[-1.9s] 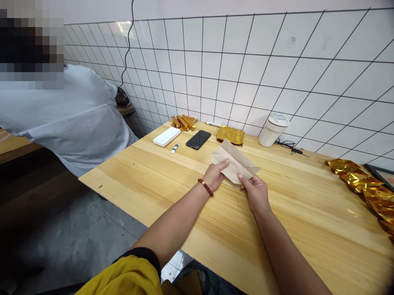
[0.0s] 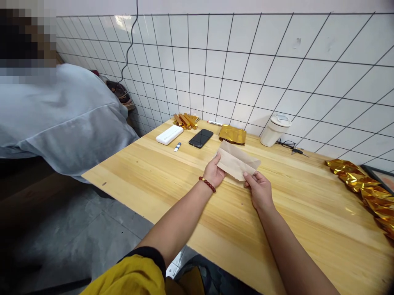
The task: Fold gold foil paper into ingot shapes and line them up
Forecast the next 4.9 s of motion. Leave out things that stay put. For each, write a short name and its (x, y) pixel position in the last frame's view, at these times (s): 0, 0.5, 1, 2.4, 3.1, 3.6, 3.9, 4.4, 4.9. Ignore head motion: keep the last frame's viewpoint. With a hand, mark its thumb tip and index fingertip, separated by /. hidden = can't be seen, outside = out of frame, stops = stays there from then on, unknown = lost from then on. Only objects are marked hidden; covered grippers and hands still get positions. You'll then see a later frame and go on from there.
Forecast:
gold foil paper sheet with tan backing: (238, 161) (241, 161) (254, 156) (247, 159) (246, 161) (244, 162) stops
left hand: (221, 151)/(224, 150) (227, 150)/(229, 151) (252, 159)/(251, 156) (242, 159)/(243, 155) (243, 160)/(245, 157) (245, 159)/(247, 155) (244, 155)/(248, 155) (241, 151)/(241, 151) (233, 152)/(234, 150)
right hand: (244, 172)/(244, 171) (253, 168)/(253, 169) (265, 166)/(263, 168) (251, 169)/(257, 162) (255, 172)/(261, 159) (255, 170)/(253, 171) (254, 170)/(254, 171) (254, 170)/(254, 177) (255, 169)/(252, 174)

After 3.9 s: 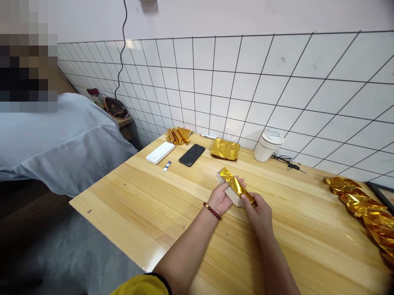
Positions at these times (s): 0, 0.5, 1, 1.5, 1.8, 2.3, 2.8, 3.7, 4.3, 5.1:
left hand: (232, 180)/(236, 178) (228, 175)/(229, 175) (221, 175)/(222, 172) (233, 181)/(232, 179) (231, 179)/(230, 176) (234, 180)/(234, 178) (242, 189)/(240, 182) (244, 190)/(239, 181) (249, 190)/(245, 186) (246, 188)/(242, 185)
right hand: (242, 196)/(243, 195) (242, 196)/(243, 203) (243, 195)/(242, 198) (243, 194)/(246, 193) (248, 194)/(247, 194) (252, 193)/(247, 193) (246, 195)/(249, 192) stops

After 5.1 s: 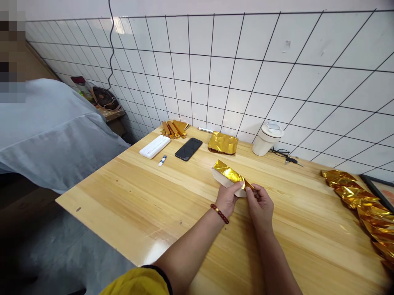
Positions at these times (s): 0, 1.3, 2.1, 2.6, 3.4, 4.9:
gold foil paper sheet with tan backing: (232, 177) (231, 174) (260, 174) (263, 175) (254, 181) (239, 175)
left hand: (245, 182)/(241, 179) (245, 182)/(239, 178) (256, 192)/(250, 187) (255, 189)/(250, 187) (244, 179)/(243, 184) (246, 181)/(241, 183)
right hand: (247, 188)/(248, 186) (244, 188)/(243, 192) (256, 186)/(260, 190) (256, 186)/(259, 190) (254, 185)/(256, 190) (254, 186)/(252, 189)

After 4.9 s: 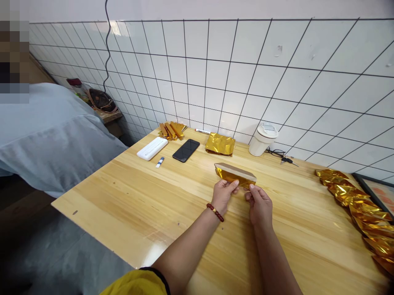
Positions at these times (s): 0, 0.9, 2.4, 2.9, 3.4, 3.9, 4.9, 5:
gold foil paper sheet with tan backing: (236, 175) (236, 174) (240, 172) (240, 170) (240, 171) (244, 173) (246, 180) (248, 181)
right hand: (250, 185)/(248, 189) (244, 188)/(245, 184) (239, 190)/(239, 186) (243, 188)/(246, 181) (245, 186)/(247, 184) (247, 187)/(248, 186) (252, 186)/(255, 188) (254, 186)/(257, 188)

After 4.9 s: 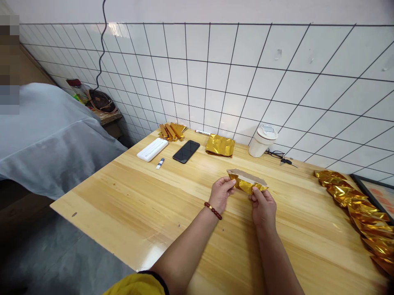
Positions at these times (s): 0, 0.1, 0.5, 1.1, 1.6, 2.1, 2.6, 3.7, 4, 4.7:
gold foil paper sheet with tan backing: (247, 181) (248, 182) (247, 184) (255, 189) (237, 173) (237, 186) (236, 187) (248, 192) (249, 193) (251, 203)
left hand: (238, 180)/(234, 181) (239, 181)/(234, 183) (242, 182)/(237, 182) (254, 199)/(248, 197) (245, 185)/(242, 187) (228, 173)/(235, 174) (232, 178)/(231, 177) (245, 187)/(241, 186) (247, 189)/(243, 189) (253, 198)/(250, 197)
right hand: (253, 187)/(255, 189) (254, 187)/(258, 189) (256, 187)/(258, 187) (265, 187)/(265, 186) (247, 190)/(248, 184) (248, 190)/(249, 191) (245, 190)/(247, 189) (259, 186)/(260, 186) stops

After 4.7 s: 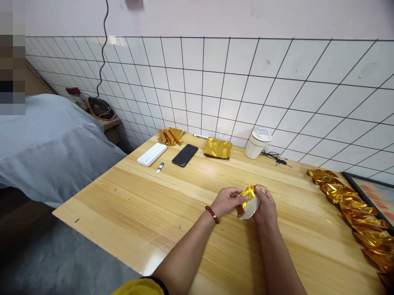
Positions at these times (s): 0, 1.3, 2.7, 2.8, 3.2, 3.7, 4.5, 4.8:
gold foil paper sheet with tan backing: (248, 202) (235, 179) (234, 178) (235, 178) (236, 179) (235, 179) (235, 179) (232, 177)
left hand: (250, 198)/(247, 197) (242, 188)/(238, 189) (243, 189)/(239, 191) stops
right hand: (255, 186)/(256, 187) (243, 191)/(244, 187) (248, 188)/(253, 183) (250, 188)/(254, 184) (257, 187)/(257, 187) (251, 188)/(253, 185) (254, 188)/(255, 187) (245, 191)/(244, 188)

